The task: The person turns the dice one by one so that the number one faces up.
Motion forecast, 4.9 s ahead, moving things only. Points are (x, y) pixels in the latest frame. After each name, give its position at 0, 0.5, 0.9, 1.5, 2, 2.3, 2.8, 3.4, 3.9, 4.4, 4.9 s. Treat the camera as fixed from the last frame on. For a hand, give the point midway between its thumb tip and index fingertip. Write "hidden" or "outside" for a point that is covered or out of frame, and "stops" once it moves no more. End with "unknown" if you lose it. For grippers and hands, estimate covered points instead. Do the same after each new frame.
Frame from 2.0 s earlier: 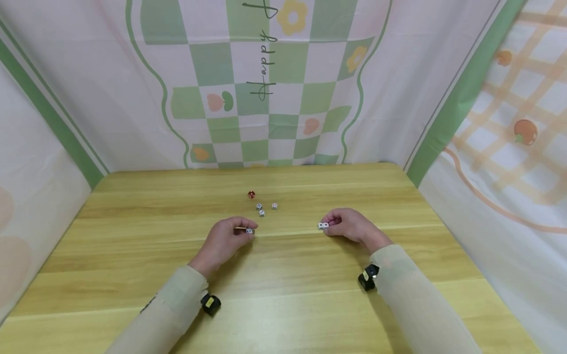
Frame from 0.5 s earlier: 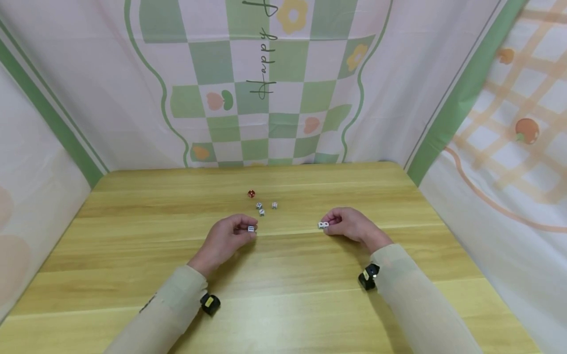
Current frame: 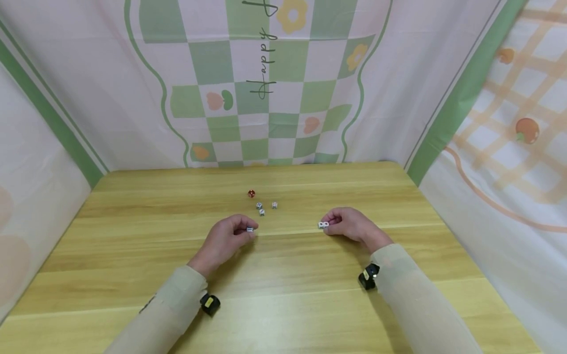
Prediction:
small white die: (250, 229) (251, 228) (251, 228) (249, 228) (237, 218) (224, 213) (208, 220) (208, 229) (212, 230) stops
left hand: (267, 232) (267, 231) (267, 229) (264, 231) (251, 220) (237, 214) (223, 221) (222, 230) (226, 232) stops

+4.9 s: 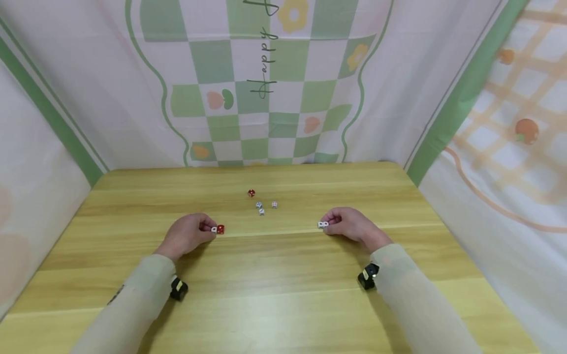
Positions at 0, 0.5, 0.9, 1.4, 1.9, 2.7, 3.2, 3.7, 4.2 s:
right hand: (335, 227) (334, 227) (334, 226) (335, 225) (323, 207) (287, 201) (284, 203) (283, 208) (284, 210)

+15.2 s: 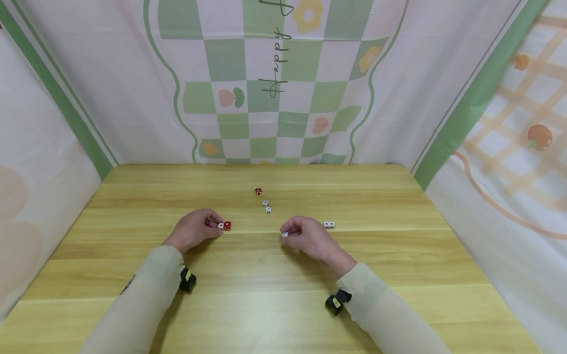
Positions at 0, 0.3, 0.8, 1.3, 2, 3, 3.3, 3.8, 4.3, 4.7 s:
small white die: (284, 234) (285, 234) (286, 234) (285, 233) (286, 232) (285, 233) (286, 232) (288, 233) (296, 229) (308, 219)
right hand: (294, 237) (293, 237) (292, 236) (293, 235) (294, 235) (294, 236) (295, 235) (295, 235) (302, 233) (317, 221)

